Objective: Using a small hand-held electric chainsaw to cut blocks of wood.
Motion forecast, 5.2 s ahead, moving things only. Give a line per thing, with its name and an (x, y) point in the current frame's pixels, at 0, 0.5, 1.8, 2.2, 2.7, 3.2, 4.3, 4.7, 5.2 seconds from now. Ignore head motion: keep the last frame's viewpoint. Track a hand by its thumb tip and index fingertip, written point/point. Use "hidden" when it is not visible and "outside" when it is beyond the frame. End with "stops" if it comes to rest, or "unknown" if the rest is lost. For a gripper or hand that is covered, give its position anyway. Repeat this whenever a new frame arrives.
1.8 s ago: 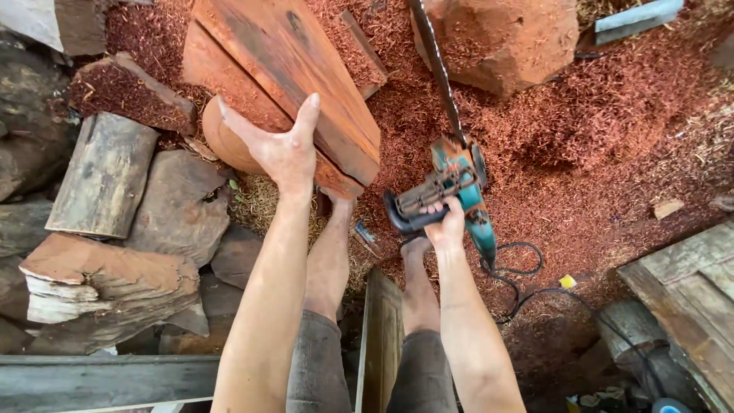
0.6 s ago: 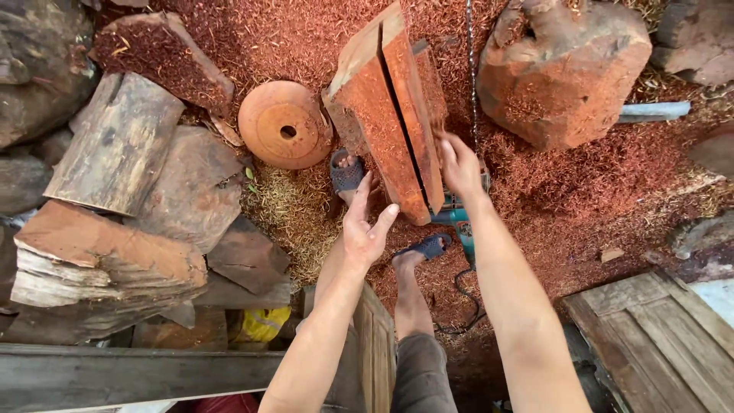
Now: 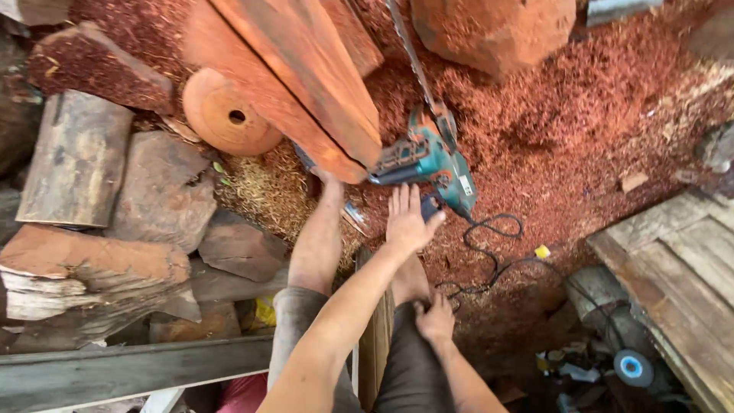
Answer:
teal electric chainsaw: (434, 155) (434, 155) (434, 155) (434, 155) (439, 134) (455, 211) (438, 198) (425, 162) (400, 137)
left hand: (444, 212)/(412, 184) (452, 192)/(426, 167) (424, 192)/(412, 183) (444, 204)/(428, 190) (452, 153)/(405, 144) (480, 279)/(464, 257) (455, 275)/(423, 257) (439, 224)/(410, 222) (416, 198)/(388, 200)
right hand: (420, 299)/(432, 284) (459, 303)/(472, 282) (411, 251)/(413, 244) (479, 274)/(481, 264) (468, 261)/(480, 246) (468, 276)/(482, 256) (460, 299)/(473, 276) (448, 267)/(460, 250) (432, 240)/(446, 217)

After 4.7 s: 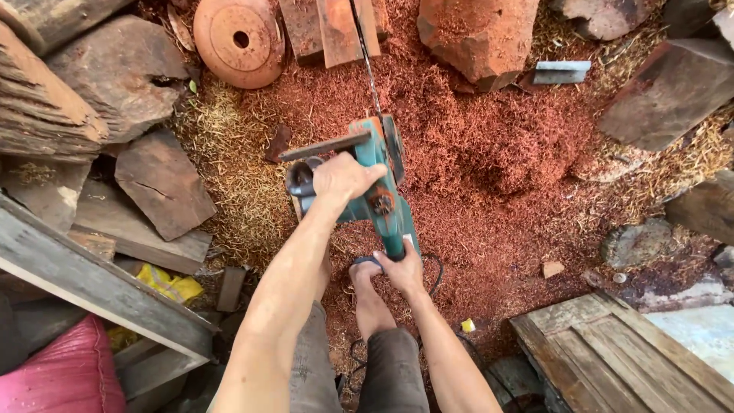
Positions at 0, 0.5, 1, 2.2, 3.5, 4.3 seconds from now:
teal electric chainsaw: (376, 170) (362, 139) (361, 136) stops
left hand: (382, 173)/(353, 179) (368, 135)/(340, 147) (372, 131)/(340, 136) (371, 130)/(344, 135) (372, 127)/(347, 135) (341, 146)/(339, 138)
right hand: (375, 254)/(390, 245) (366, 225)/(384, 211) (368, 222)/(380, 215) (366, 225)/(379, 216) stops

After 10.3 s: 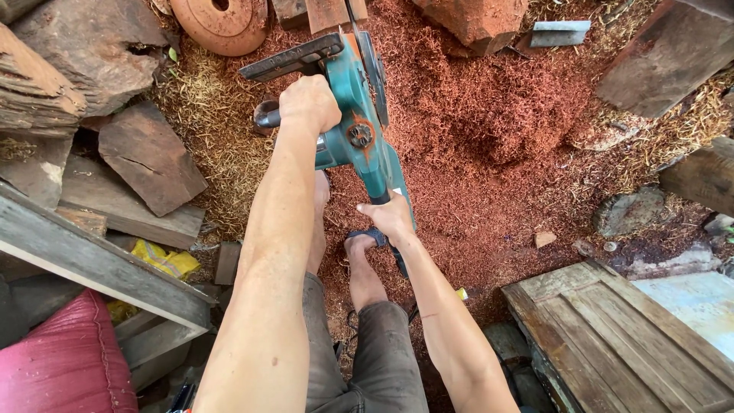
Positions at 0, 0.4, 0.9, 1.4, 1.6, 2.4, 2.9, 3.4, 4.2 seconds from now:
teal electric chainsaw: (353, 98) (353, 97) (352, 97) (354, 102) (352, 109) (348, 110) (348, 115) stops
left hand: (324, 108)/(322, 99) (324, 107)/(321, 98) (324, 106)/(321, 96) (325, 110)/(323, 104) (327, 120)/(325, 112) (363, 116)/(331, 117) stops
right hand: (359, 207)/(370, 203) (358, 208)/(369, 203) (359, 209)/(369, 205) (360, 209)/(370, 204) (359, 206)/(370, 200) (357, 190)/(368, 182) (356, 193)/(367, 184) (357, 192)/(367, 180) (358, 191)/(370, 176)

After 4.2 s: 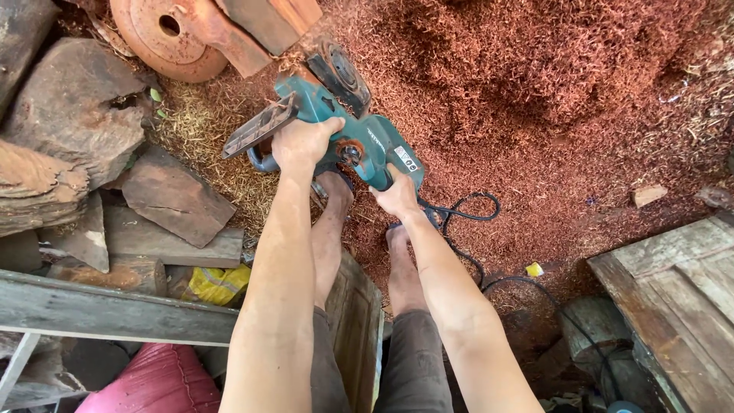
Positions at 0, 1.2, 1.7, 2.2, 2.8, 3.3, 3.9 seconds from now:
teal electric chainsaw: (333, 117) (330, 114) (327, 117) (326, 116) (327, 119) (332, 113) (342, 103)
left hand: (342, 123)/(311, 125) (340, 119)/(309, 125) (339, 119)/(308, 123) (338, 118)/(311, 126) (338, 118)/(311, 123) (338, 112)/(314, 122) (340, 108)/(315, 110)

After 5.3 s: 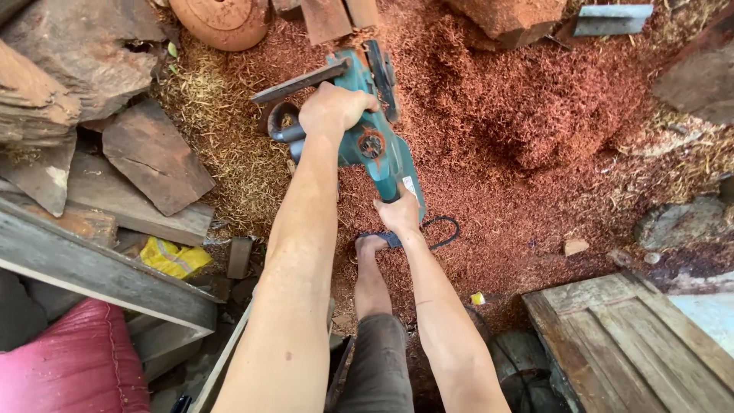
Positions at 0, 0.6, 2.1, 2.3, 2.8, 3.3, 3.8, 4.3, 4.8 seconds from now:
right hand: (376, 202)/(388, 188) (377, 197)/(387, 184) (377, 195)/(385, 177) (377, 193)/(385, 176) (376, 191)/(384, 177) (377, 188)/(383, 178) (375, 186)/(383, 173) stops

